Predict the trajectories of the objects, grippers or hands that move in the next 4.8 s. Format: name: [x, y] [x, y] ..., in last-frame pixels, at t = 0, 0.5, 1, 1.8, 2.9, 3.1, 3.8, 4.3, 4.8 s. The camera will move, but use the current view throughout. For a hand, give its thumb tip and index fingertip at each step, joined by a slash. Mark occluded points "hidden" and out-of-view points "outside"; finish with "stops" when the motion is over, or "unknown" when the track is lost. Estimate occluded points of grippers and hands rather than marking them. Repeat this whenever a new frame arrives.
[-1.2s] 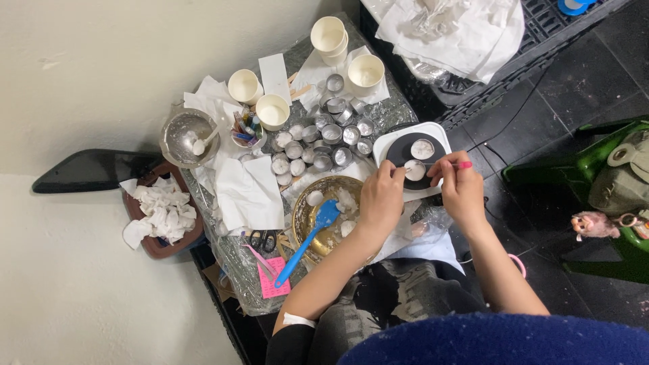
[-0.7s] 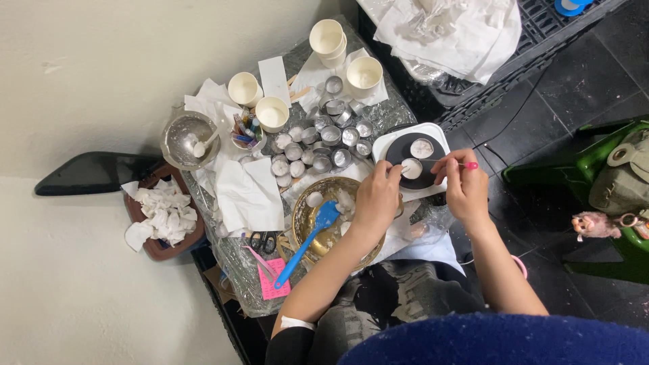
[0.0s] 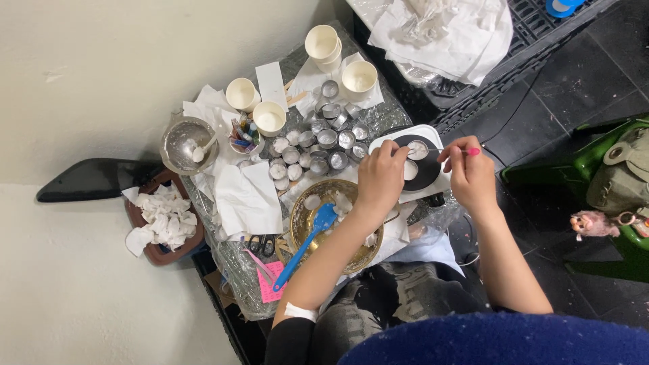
pink-handled metal pick: [467, 151] [459, 149] [459, 149] [460, 151] [443, 166] [438, 167] [440, 160] [458, 152] [410, 192]
metal tweezers: [410, 151] hidden hidden [398, 170] [399, 171] [399, 171] [400, 172] [375, 187] [315, 227]
left hand: [402, 160]/[407, 150] [402, 159]/[403, 157] [403, 158]/[404, 156] [393, 177]/[395, 168] [393, 183]/[396, 174] [394, 183]/[396, 175] [395, 181]/[396, 176] [378, 191]/[377, 181] [321, 232]/[318, 222]
right hand: [456, 145]/[451, 151] [446, 146]/[444, 151] [445, 145]/[444, 152] [448, 147]/[447, 147] [429, 163]/[428, 165] [427, 164]/[423, 165] [426, 158]/[426, 161] [442, 151]/[439, 156] [395, 189]/[396, 186]

